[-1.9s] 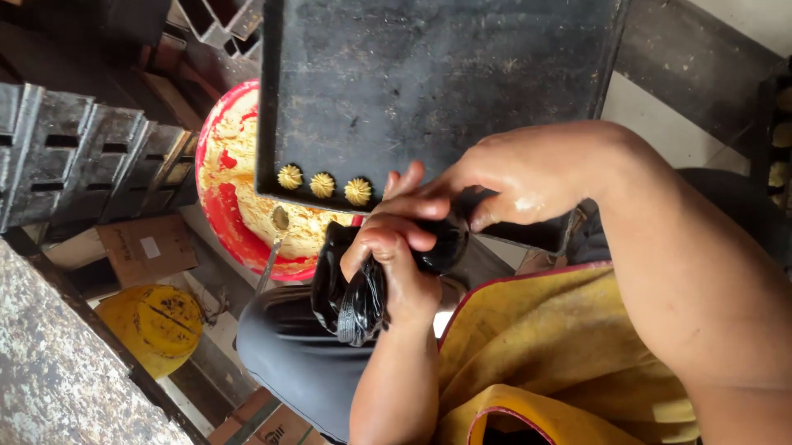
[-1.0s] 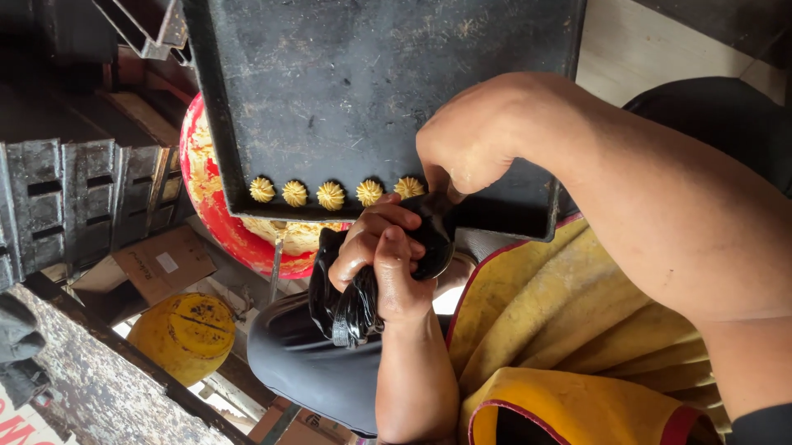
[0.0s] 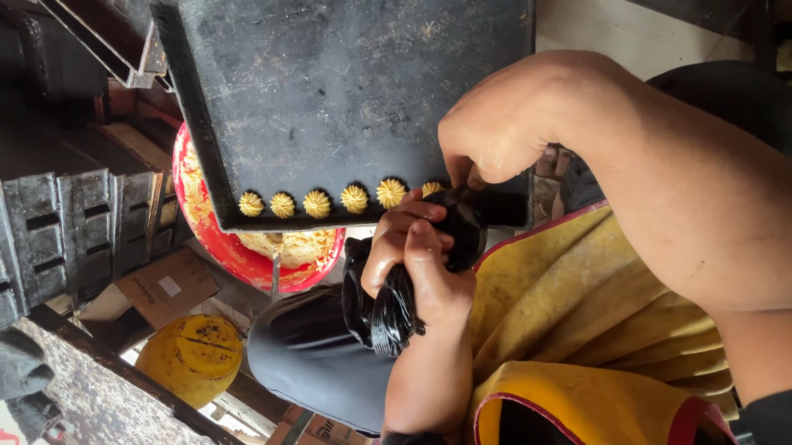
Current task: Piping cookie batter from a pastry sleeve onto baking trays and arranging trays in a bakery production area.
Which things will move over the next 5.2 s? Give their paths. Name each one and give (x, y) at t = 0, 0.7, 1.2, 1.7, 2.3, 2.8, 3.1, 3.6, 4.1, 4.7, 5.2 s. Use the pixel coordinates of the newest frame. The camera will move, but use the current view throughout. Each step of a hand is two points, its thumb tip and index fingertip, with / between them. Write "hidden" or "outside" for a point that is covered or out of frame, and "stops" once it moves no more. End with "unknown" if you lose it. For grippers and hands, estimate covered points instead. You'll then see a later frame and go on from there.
black piping bag: (411, 263) (411, 257) (402, 227) (406, 214) (394, 197) (409, 170) (401, 163) (387, 139) (383, 100) (391, 122) (392, 108)
left hand: (416, 226)/(432, 254) (465, 231)/(446, 265) (402, 185)/(414, 214) (423, 169)/(431, 198) (428, 159)/(420, 194) (408, 108)/(425, 138) (414, 106)/(424, 138) (440, 96)/(424, 138) (458, 82)/outside (399, 22)/(421, 80) (421, 18)/(438, 55)
right hand: (486, 180)/(464, 192) (504, 193)/(492, 198) (474, 157)/(454, 148) (491, 134)/(458, 135) (498, 138)/(466, 120) (489, 102)/(463, 91) (489, 103)/(465, 87) (494, 110)/(468, 82) (478, 91)/(448, 45) (486, 52)/(462, 28) (493, 36)/(472, 19)

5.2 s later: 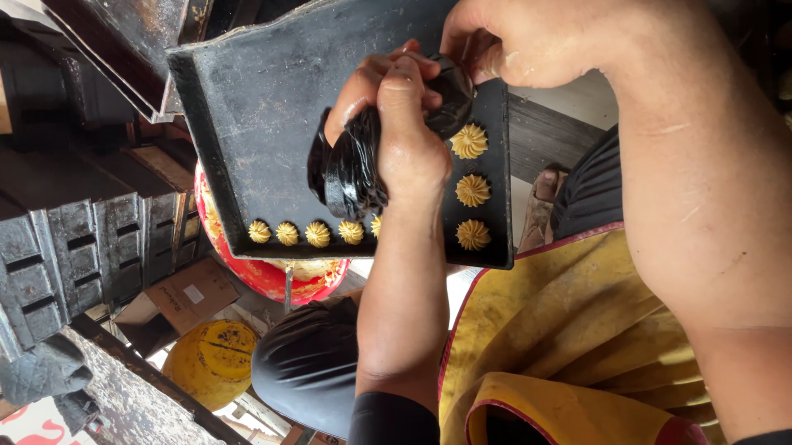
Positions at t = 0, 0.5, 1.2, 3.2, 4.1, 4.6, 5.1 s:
black piping bag: (384, 138) (374, 109) (361, 102) (243, 202) (188, 302) (239, 254) (306, 220)
black rectangular baking tray: (353, 136) (353, 136) (353, 136) (379, 157) (380, 141) (378, 170) (388, 168)
left hand: (404, 62)/(421, 94) (434, 65)/(420, 109) (366, 24)/(375, 61) (243, 139)/(250, 175) (149, 238)/(188, 259) (205, 187)/(242, 204) (395, 185)/(404, 170)
right hand: (476, 69)/(456, 54) (481, 84)/(469, 54) (466, 29)/(445, 25) (496, 3)/outside (413, 259)/(383, 252) (415, 276)/(400, 264) (283, 250)/(278, 192)

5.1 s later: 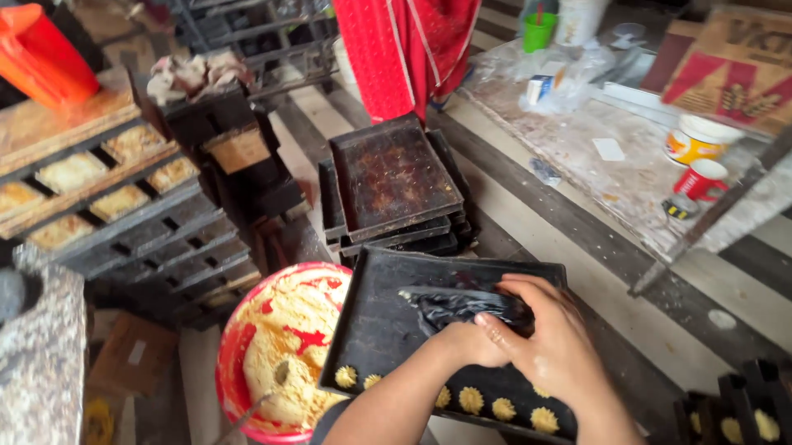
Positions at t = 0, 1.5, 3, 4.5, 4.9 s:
black piping bag: (473, 309) (548, 261) (538, 258) (542, 244) (542, 241)
left hand: (532, 334)/(535, 331) (543, 336)/(544, 339) (521, 317)/(532, 290) (513, 291)/(512, 268) (516, 284)/(519, 281)
right hand: (490, 313)/(505, 284) (577, 255)/(595, 183) (601, 249)/(606, 202) (628, 242)/(645, 187) (631, 241)/(653, 182)

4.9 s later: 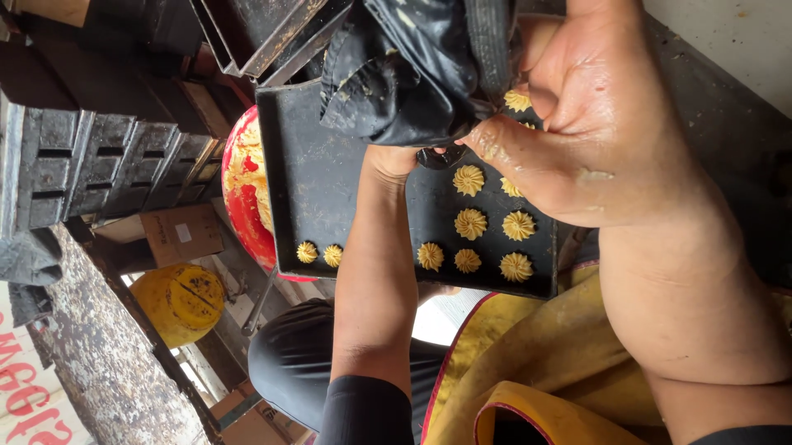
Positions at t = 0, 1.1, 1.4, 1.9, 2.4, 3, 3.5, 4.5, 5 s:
black piping bag: (421, 87) (491, 62) (518, 20) (542, 53) (528, 12) outside outside (453, 11) (446, 20)
left hand: (441, 126)/(445, 118) (482, 123)/(472, 94) (461, 110)/(449, 79) (463, 100)/(461, 76) (467, 81)/(473, 68) (459, 55)/(459, 63) (457, 43)/(463, 41) (397, 72)/(406, 55) (392, 50)/(398, 44)
right hand: (457, 124)/outside (529, 85)/(536, 23) (585, 44)/outside (514, 79)/outside (524, 17)/outside outside outside (470, 33)/(465, 44) (450, 40)/outside

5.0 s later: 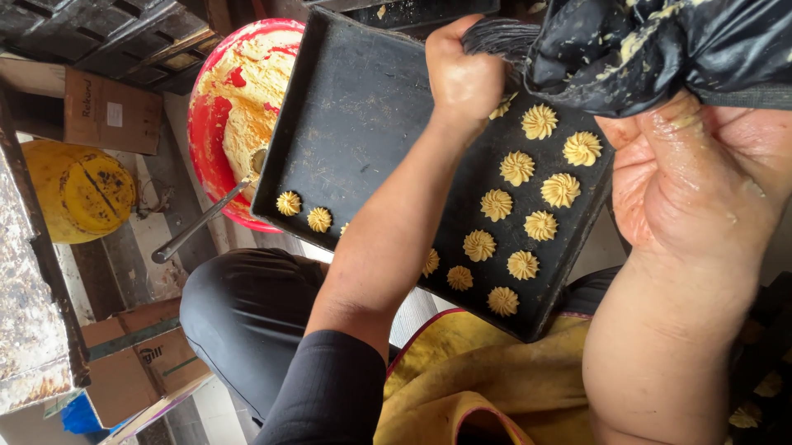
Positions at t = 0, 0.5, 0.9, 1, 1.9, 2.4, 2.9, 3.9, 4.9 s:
black piping bag: (600, 56) (591, 70) (573, 72) (572, 72) (569, 114) (542, 116) (536, 124) (526, 146) (145, 124)
left hand: (499, 48)/(510, 46) (476, 77)/(484, 70) (481, 101)/(484, 101) (482, 98)/(486, 97) (460, 141)/(465, 141) (472, 134)/(471, 145) (462, 133)/(447, 150) (453, 166)/(456, 171) (63, 67)/(108, 49)
right hand: (656, 84)/(672, 38) (654, 88)/(656, 59) (618, 95)/(614, 53) (618, 94)/(618, 72) (640, 126)/(654, 77) (596, 129)/(591, 91) (597, 137)/(597, 105) (582, 165)/(575, 133) (397, 252)/(387, 213)

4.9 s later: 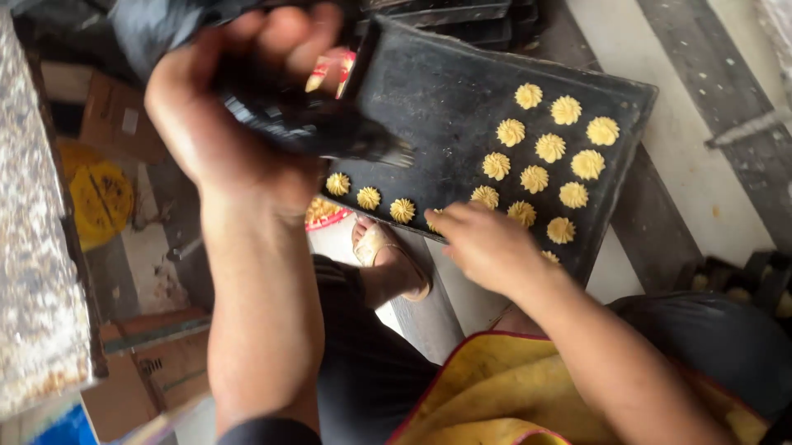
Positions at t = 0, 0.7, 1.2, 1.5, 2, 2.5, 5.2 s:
black piping bag: (266, 99) (190, 96) (550, 78) (510, 84) (596, 110) (557, 121) (595, 125)
black rectangular baking tray: (483, 155) (446, 148) (525, 157) stops
left hand: (203, 43)/(254, 25) (218, 50)/(241, 130) (521, 176)/(528, 168) (549, 212)/(559, 174) (502, 197)/(504, 209) (493, 208)/(519, 186) (535, 119)/(534, 119)
right hand: (446, 248)/(436, 211) (467, 211)/(458, 198) (552, 104)/(530, 117) (594, 98)/(559, 93) (684, 105)/outside (656, 119)/(702, 23) unknown

